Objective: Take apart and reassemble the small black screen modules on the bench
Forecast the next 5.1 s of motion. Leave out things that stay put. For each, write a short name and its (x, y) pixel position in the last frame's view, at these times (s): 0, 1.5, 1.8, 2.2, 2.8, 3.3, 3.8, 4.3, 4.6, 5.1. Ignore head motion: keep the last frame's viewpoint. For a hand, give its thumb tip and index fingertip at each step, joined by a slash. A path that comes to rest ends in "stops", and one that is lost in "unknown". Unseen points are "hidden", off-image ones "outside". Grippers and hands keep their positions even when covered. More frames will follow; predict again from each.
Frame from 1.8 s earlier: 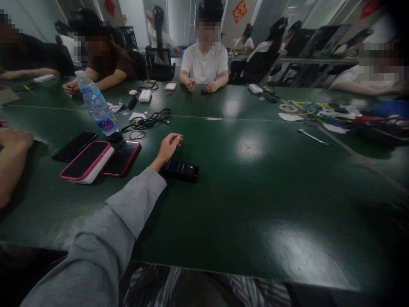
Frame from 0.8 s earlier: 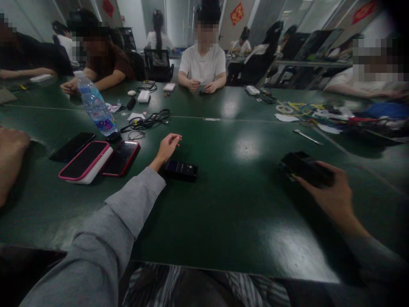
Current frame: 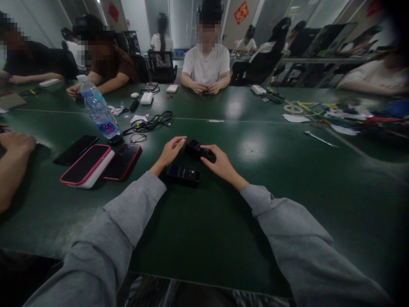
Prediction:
black module shell: (183, 175) (191, 157) (190, 147) (188, 148) (187, 146) (188, 144) (190, 143) (170, 138) (174, 143) (175, 142)
black module shell: (201, 151) (205, 148) (206, 147) (205, 147) (214, 145) (215, 144) (218, 144) (218, 144) (220, 144) (228, 140)
left hand: (184, 140)/(187, 138) (184, 154)/(194, 160) (185, 146)/(186, 137) (193, 162)/(188, 135) (192, 161)/(189, 135) (198, 160)/(188, 133) (198, 154)/(193, 136) (178, 147)/(172, 130) (179, 151)/(176, 136) (179, 151)/(176, 136)
right hand: (203, 158)/(201, 147) (207, 156)/(206, 143) (209, 155)/(209, 142) (204, 157)/(206, 142) (210, 153)/(216, 140) (208, 154)/(215, 136) (215, 153)/(216, 139) (214, 153)/(216, 139) (216, 153)/(218, 139) (223, 150)/(229, 135)

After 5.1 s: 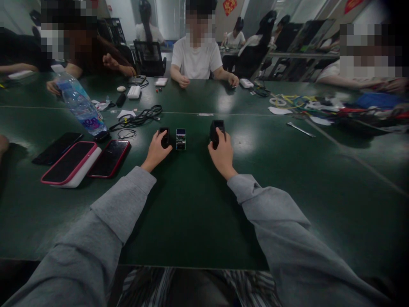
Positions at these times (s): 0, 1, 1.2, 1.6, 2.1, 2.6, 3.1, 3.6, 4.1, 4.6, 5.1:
black module shell: (217, 133) (199, 138) stops
left hand: (170, 146)/(166, 131) (179, 145)/(176, 135) (183, 151)/(183, 143) (180, 146)/(182, 139) (159, 136)/(160, 130) (161, 135)/(162, 132) (162, 135)/(163, 132) (170, 137)/(171, 134) (180, 148)/(183, 141) (168, 136)/(170, 131) (162, 136)/(161, 130)
right hand: (213, 143)/(217, 128) (198, 141)/(198, 130) (202, 141)/(199, 133) (198, 144)/(195, 139) (213, 138)/(211, 130) (214, 137)/(213, 131) (210, 139)/(211, 133) (201, 143)/(199, 133) (198, 145)/(195, 138) (212, 137)/(209, 130) (216, 137)/(215, 128)

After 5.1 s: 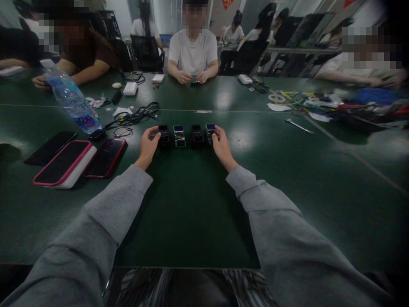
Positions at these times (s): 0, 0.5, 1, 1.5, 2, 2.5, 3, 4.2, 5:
circuit board with small screen: (211, 134) (211, 133) (210, 134) (212, 133) (216, 138) (276, 161) (379, 200) stops
right hand: (214, 134)/(214, 125) (215, 134)/(214, 125) (214, 134)/(214, 125) (208, 136)/(214, 126) (214, 143)/(217, 130) unknown

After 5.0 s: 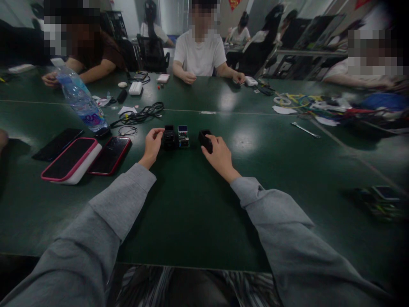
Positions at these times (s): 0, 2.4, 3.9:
black module shell: (205, 141) (348, 186) (179, 174)
right hand: (204, 147)/(207, 136) (344, 194)/(361, 179) (187, 149)/(192, 141)

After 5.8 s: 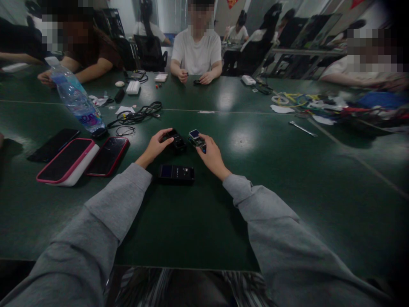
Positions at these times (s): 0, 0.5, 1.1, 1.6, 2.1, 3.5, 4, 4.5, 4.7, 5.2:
black module shell: (174, 140) (176, 141) (179, 143) (181, 142) (184, 144) hidden hidden (328, 172) (252, 148) (187, 148)
circuit board with small screen: (197, 141) (251, 159) (377, 202) (377, 202) (377, 202) (377, 202) hidden hidden hidden hidden
left hand: (173, 139)/(173, 129) (173, 139)/(173, 130) (175, 141)/(175, 132) (176, 140)/(176, 135) stops

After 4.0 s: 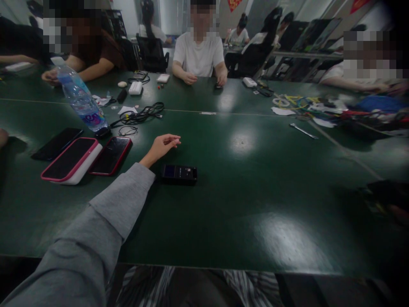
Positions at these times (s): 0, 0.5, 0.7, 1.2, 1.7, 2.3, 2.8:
black module shell: hidden (329, 174) (254, 150) (189, 148) (187, 144) (193, 151) (198, 143)
black module shell: (180, 174) (180, 174) (180, 174) (180, 174) (180, 174) (180, 174) (183, 157)
left hand: (178, 141)/(180, 138) (179, 142)/(180, 138) (179, 142)/(180, 138) (180, 140)/(181, 137) (176, 140)/(174, 132) (184, 166)/(190, 149) (180, 151)/(191, 156)

